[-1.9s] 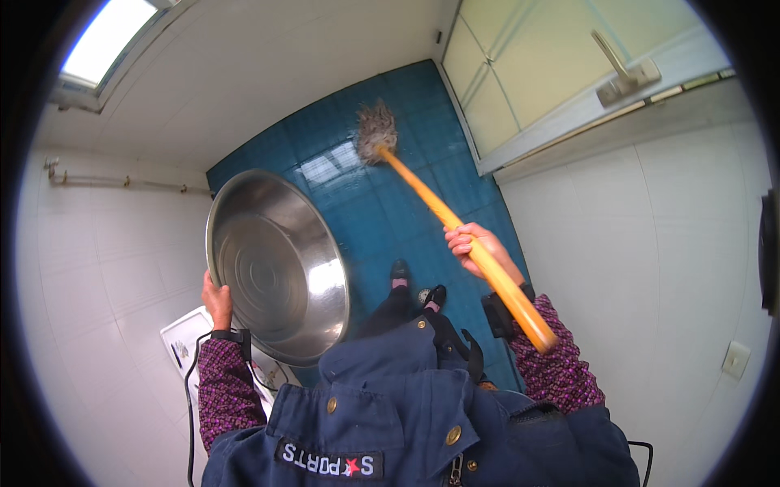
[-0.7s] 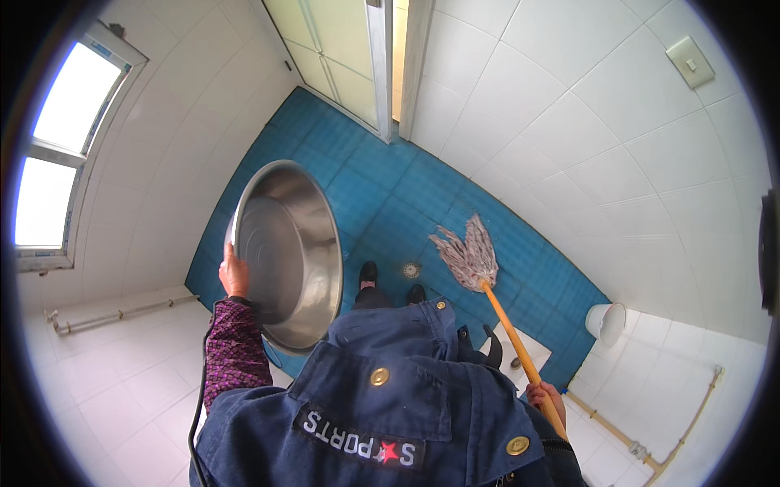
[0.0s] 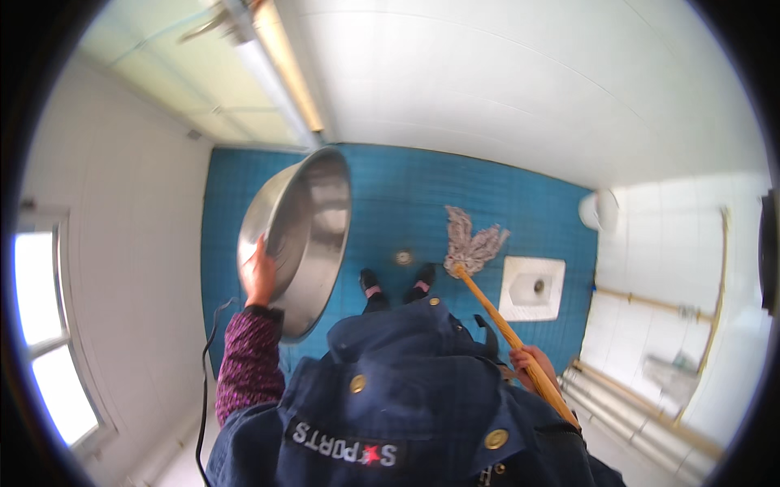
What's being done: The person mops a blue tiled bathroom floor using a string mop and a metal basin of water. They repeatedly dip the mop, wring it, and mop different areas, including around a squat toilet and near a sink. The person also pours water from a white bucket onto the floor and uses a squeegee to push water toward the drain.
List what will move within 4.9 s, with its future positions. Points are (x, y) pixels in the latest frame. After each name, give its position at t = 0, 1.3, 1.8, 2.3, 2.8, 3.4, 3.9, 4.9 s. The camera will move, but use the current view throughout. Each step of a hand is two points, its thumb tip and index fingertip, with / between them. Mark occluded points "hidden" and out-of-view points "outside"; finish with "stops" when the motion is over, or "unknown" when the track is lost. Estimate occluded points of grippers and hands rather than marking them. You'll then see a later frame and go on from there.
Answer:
string mop with wooden handle: (496, 318) (523, 331) (497, 317) (486, 323) (467, 326) (356, 296) (349, 293) (317, 292)
large metal basin: (296, 241) (361, 186) (349, 177) (306, 188) (226, 251) (181, 303) (181, 305) (189, 342)
left hand: (264, 259)/(263, 235) (320, 162)/(332, 140) (319, 159)/(333, 144) (268, 188)/(278, 179) (177, 261)/(176, 241) (158, 323)/(154, 311) (151, 327)/(148, 321) (163, 373)/(162, 374)
right hand: (525, 346)/(520, 350) (531, 358)/(526, 353) (514, 351)/(505, 348) (510, 360)/(502, 359) (493, 347)/(487, 349) (370, 301)/(367, 307) (364, 292)/(362, 299) (328, 281)/(328, 288)

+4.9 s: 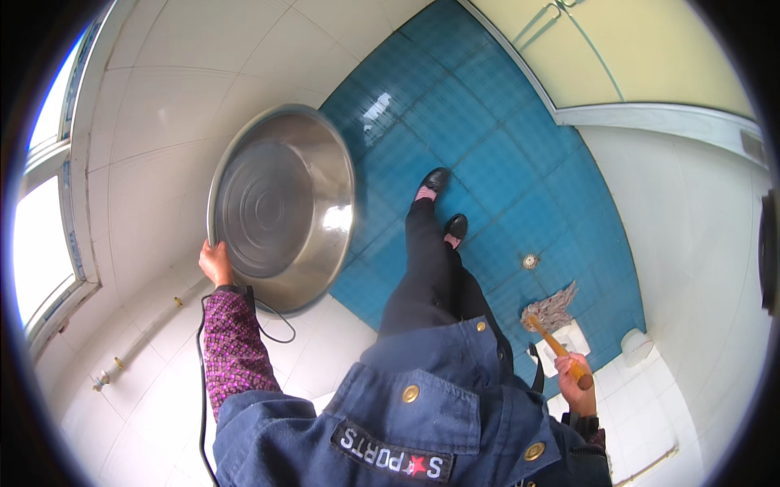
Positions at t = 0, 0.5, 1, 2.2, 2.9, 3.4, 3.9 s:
string mop with wooden handle: (552, 342) (518, 315) (485, 252) (485, 299) (385, 263) (302, 288) (398, 267)
large metal basin: (280, 209) (308, 231) (331, 240) (322, 222) stops
left hand: (219, 243)/(214, 241) (270, 292)/(268, 293) (315, 313)/(313, 316) (442, 279)/(440, 279) (155, 268)/(145, 278) (206, 476)/(204, 479) (312, 451)/(302, 451)
right hand: (576, 353)/(570, 357) (551, 327)/(538, 330) (489, 241)/(480, 253) (496, 294)/(492, 296) (353, 249)/(352, 251) (250, 347)/(255, 340) (367, 254)/(368, 258)

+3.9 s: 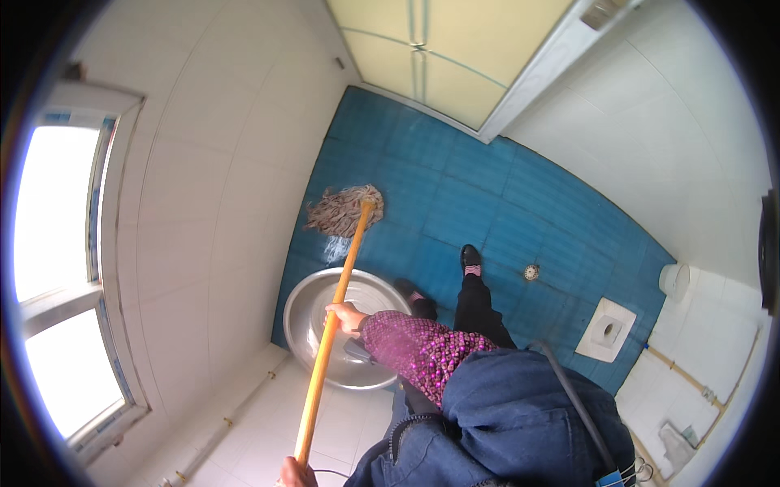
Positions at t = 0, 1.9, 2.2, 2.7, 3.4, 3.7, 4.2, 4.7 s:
string mop with wooden handle: (338, 301) (493, 226) (533, 208) (621, 231) (634, 309) (623, 306) (564, 237) (586, 263)
left hand: (303, 462)/(298, 465) (325, 270)/(320, 261) (432, 268)/(429, 259) (591, 255)/(593, 246) (612, 288)/(611, 279) (569, 266)/(568, 253) (449, 179)/(449, 169) (539, 232)/(540, 219)
right hand: (325, 306)/(328, 309) (437, 225)/(438, 229) (497, 210)/(495, 213) (608, 222)/(603, 222) (617, 299)/(615, 303) (606, 293)/(603, 294) (531, 201)/(526, 201) (565, 246)/(565, 244)

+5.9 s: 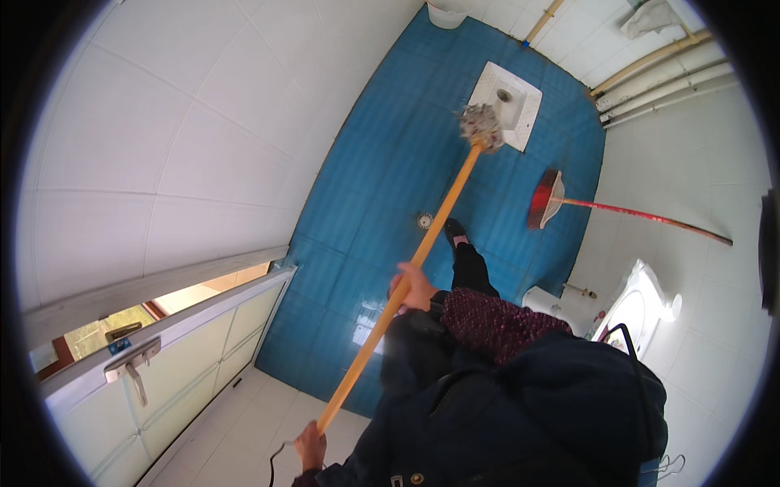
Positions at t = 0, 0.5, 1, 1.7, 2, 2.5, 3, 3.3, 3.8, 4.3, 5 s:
string mop with wooden handle: (420, 254) (357, 339) (452, 252) (505, 206) (483, 259) (501, 217) (501, 125) (472, 75) (396, 37) (405, 54) (506, 55)
left hand: (320, 430)/(316, 424) outside (398, 420)/(387, 410) (420, 358)/(408, 332) (340, 402)/(330, 387) (417, 230)/(419, 221) (432, 188)/(428, 160) (392, 167)/(386, 137) (334, 96)/(330, 78) (356, 63)/(343, 86) (431, 68)/(427, 55)
right hand: (397, 270)/(398, 278) (335, 361)/(337, 363) (432, 273)/(431, 272) (482, 217)/(482, 221) (442, 280)/(442, 281) (443, 224)/(442, 225) (465, 149)/(464, 154) (442, 103)/(445, 105) (374, 57)/(376, 62) (376, 82)/(376, 86) (475, 70)/(473, 73)

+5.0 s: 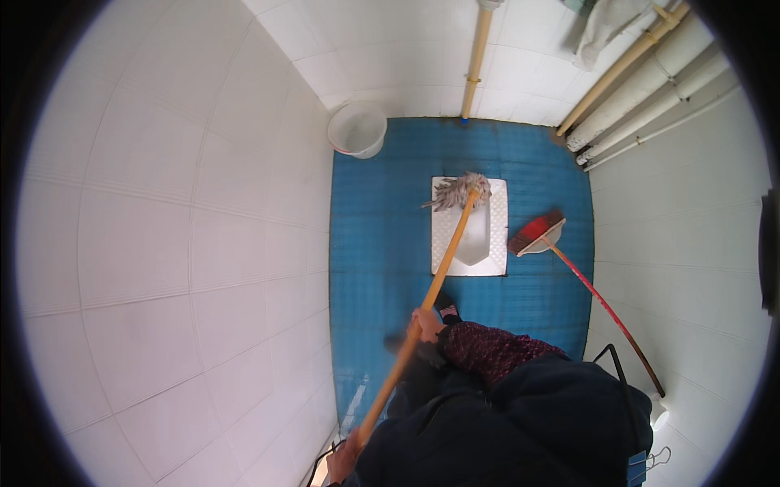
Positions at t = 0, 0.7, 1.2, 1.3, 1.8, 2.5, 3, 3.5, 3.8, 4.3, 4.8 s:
string mop with wooden handle: (436, 285) (468, 268) (432, 304) (426, 304) (397, 282) (328, 194) (337, 169) (361, 210) (388, 217) (480, 223) (541, 233)
left hand: (365, 447)/(356, 426) (392, 384)/(394, 357) (347, 448)/(338, 422) (343, 447)/(333, 423) (339, 447)/(325, 428) (320, 360)/(299, 340) (321, 280)/(311, 271) (369, 391)/(360, 384) (361, 407)/(354, 393) (438, 355)/(433, 344) (488, 340)/(484, 329)
right hand: (413, 311)/(412, 316) (449, 277)/(447, 283) (406, 329)/(406, 334) (405, 328)/(404, 332) (383, 306)/(384, 310) (328, 219)/(332, 226) (349, 195)/(350, 198) (353, 246)/(357, 248) (369, 262)/(373, 264) (466, 237)/(467, 242) (549, 266)/(551, 264)

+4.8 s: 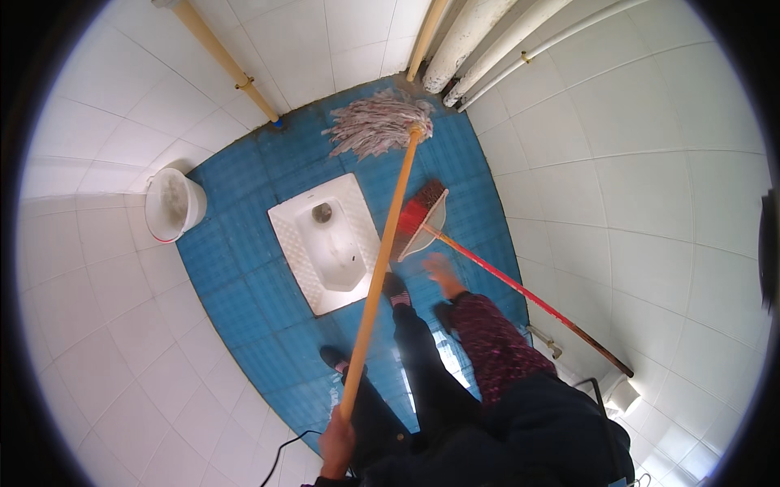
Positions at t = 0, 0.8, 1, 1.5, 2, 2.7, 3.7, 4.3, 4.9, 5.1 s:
string mop with wooden handle: (386, 246) (378, 299) (347, 380) outside outside outside outside outside outside outside
red broom: (497, 273) (485, 273) (504, 303) (299, 383) (327, 481) outside outside outside outside outside
left hand: (349, 424)/(341, 411) (349, 450)/(326, 438) (345, 481)/(326, 471) outside outside outside outside outside outside outside
right hand: (426, 268)/(430, 261) (530, 324)/(540, 325) (530, 344)/(537, 352) (431, 376)/(440, 373) (358, 463)/(353, 459) outside outside (335, 485)/(331, 480) outside outside

